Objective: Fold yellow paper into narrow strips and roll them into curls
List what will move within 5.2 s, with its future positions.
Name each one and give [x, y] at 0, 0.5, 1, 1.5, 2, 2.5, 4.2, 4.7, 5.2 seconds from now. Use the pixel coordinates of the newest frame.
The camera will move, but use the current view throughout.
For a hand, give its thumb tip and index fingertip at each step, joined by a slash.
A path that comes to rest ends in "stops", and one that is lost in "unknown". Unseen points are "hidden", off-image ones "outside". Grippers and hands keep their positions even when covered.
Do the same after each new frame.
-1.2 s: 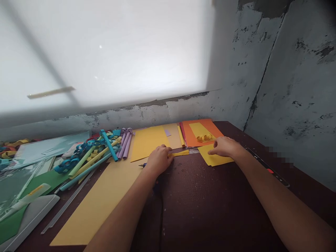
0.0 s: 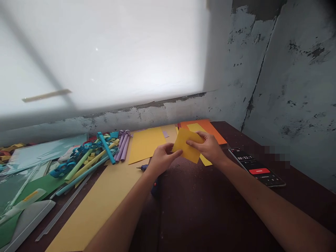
yellow paper square: [187, 145] [182, 146] [180, 147] [181, 155] [183, 164] [185, 164] [187, 167] stops
left hand: [182, 149]/[182, 150] [179, 146]/[178, 146] [175, 147]/[178, 146] [175, 154]/[179, 154] [176, 160]/[174, 163] [176, 160]/[179, 147] [175, 163]/[183, 158] stops
right hand: [186, 141]/[189, 140] [188, 145]/[185, 143] [226, 137]/[229, 148] [269, 163]/[265, 171] [271, 171]/[266, 171] [272, 170]/[266, 166] [254, 156]/[244, 146] [250, 156]/[240, 147] [251, 156]/[240, 148]

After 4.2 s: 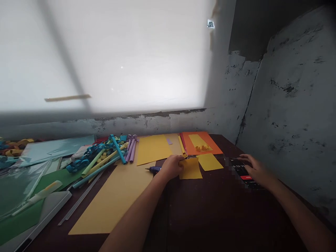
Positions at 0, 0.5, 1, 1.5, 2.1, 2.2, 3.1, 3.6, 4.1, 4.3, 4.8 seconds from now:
yellow paper square: [191, 169] [191, 169] [191, 169] [191, 169] [191, 169] [191, 169] [191, 159] stops
left hand: [180, 167]/[186, 163] [179, 166]/[186, 164] [179, 166]/[185, 165] [179, 166]/[185, 165] [180, 166]/[186, 164] [181, 166]/[186, 165] [193, 170]/[191, 148] [189, 158]/[187, 153] stops
right hand: [245, 165]/[237, 157] [242, 165]/[234, 157] [243, 165]/[235, 158] [244, 163]/[237, 157] [237, 159]/[230, 155] [234, 158]/[228, 153] [195, 158]/[195, 159] [194, 156]/[192, 157] stops

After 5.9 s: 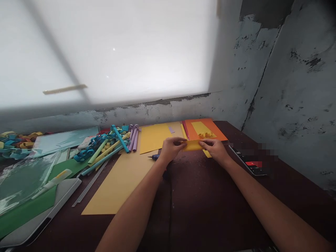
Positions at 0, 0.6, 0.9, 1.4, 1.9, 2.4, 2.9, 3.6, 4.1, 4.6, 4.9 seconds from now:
yellow paper square: [193, 146] [191, 155] [191, 156] [190, 155] [191, 156] [191, 158] [191, 157] [193, 157] [191, 157] [193, 155] [191, 154]
left hand: [187, 144]/[187, 142] [184, 154]/[186, 152] [184, 155]/[188, 153] [188, 158]/[188, 160] [188, 158]/[188, 160] [184, 161]/[186, 162] [181, 161]/[188, 160] [187, 159]/[188, 159] [182, 159]/[188, 155] [187, 160]/[190, 151] [185, 153]/[189, 151]
right hand: [198, 142]/[197, 142] [198, 152]/[197, 153] [198, 154]/[193, 150] [193, 155]/[193, 157] [193, 158]/[192, 156] [201, 159]/[192, 155] [205, 160]/[193, 156] [203, 157]/[194, 156] [198, 156]/[194, 156] [200, 155]/[193, 150] [199, 152]/[195, 150]

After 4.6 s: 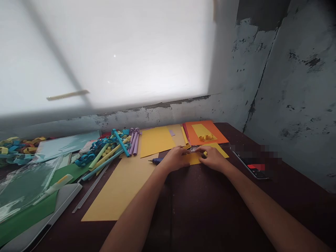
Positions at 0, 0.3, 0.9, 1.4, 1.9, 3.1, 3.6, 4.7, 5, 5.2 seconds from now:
yellow paper square: [194, 158] [192, 158] [192, 151] [193, 156] [194, 156] [196, 155] [195, 155] [193, 158] stops
left hand: [188, 164]/[191, 154] [186, 157]/[190, 154] [188, 158]/[189, 158] [189, 160]/[189, 159] [190, 157]/[193, 157] [189, 163]/[193, 165] [190, 162]/[193, 165] [208, 175]/[199, 167] [208, 176]/[197, 166] [208, 175]/[197, 165]
right hand: [201, 158]/[194, 153] [200, 155]/[196, 153] [201, 155]/[197, 155] [200, 159]/[199, 160] [198, 157]/[201, 162] [202, 158]/[204, 158] [203, 158]/[204, 158] [206, 164]/[199, 163] stops

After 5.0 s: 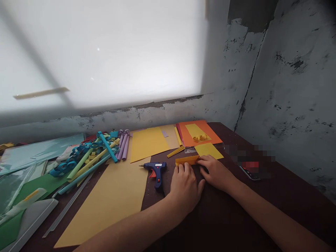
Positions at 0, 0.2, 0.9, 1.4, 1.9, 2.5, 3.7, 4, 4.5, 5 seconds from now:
yellow paper square: [187, 161] [187, 160] [187, 161] [187, 161] [187, 161] [187, 162] [188, 160] [188, 160] [191, 159] [193, 154]
left hand: [204, 179]/[192, 170] [203, 179]/[192, 168] [202, 177]/[192, 172] [199, 177]/[191, 171] [193, 174]/[186, 174] [188, 172]/[182, 175] [180, 167]/[180, 168] [179, 166]/[180, 168] [185, 165]/[187, 166] [186, 161]/[191, 155]
right hand: [201, 167]/[194, 166] [201, 167]/[193, 165] [206, 162]/[199, 162] [201, 171]/[190, 168] [201, 168]/[195, 170] [203, 166]/[199, 169] [202, 166]/[198, 169] [203, 166]/[198, 168] [200, 159]/[198, 156] [196, 163]/[200, 155]

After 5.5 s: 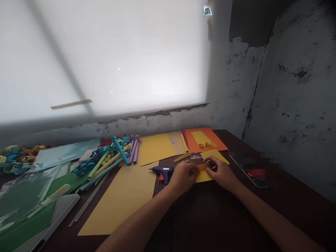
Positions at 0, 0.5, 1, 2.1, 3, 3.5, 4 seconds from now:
left hand: [193, 173]/[200, 173] [193, 174]/[198, 175] [198, 179]/[196, 181] [195, 175]/[197, 175] [197, 178]/[194, 182] stops
right hand: [206, 167]/[204, 163] [210, 170]/[206, 168] [206, 172]/[202, 173] [206, 172]/[203, 173] [205, 173]/[204, 177] stops

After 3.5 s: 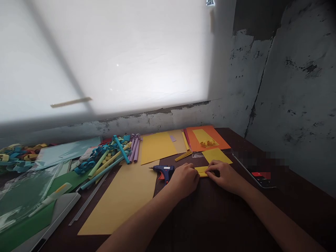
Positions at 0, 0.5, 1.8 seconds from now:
left hand: [198, 174]/[196, 182] [198, 176]/[196, 182] [221, 194]/[205, 175]

